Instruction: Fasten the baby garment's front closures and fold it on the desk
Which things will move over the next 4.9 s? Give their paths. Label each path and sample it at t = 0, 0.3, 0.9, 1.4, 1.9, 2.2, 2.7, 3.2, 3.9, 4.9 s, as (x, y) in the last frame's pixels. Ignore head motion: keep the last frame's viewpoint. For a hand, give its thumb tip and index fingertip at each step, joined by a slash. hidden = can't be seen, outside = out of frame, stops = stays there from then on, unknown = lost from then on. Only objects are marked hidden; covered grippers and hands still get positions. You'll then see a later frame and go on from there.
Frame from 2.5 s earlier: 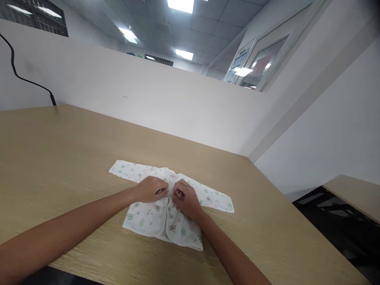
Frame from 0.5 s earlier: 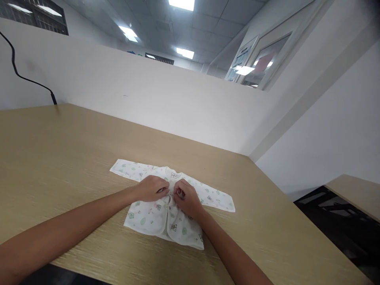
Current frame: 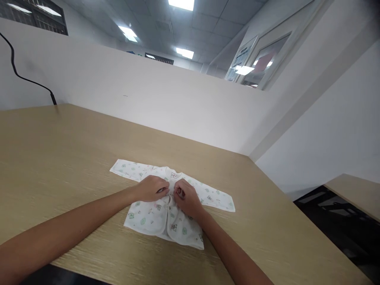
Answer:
left hand: (168, 190)/(162, 192) (168, 190)/(162, 192) (168, 190)/(162, 193) (168, 190)/(162, 193) (167, 190)/(162, 192) (166, 187)/(164, 189) (173, 191)/(173, 191) stops

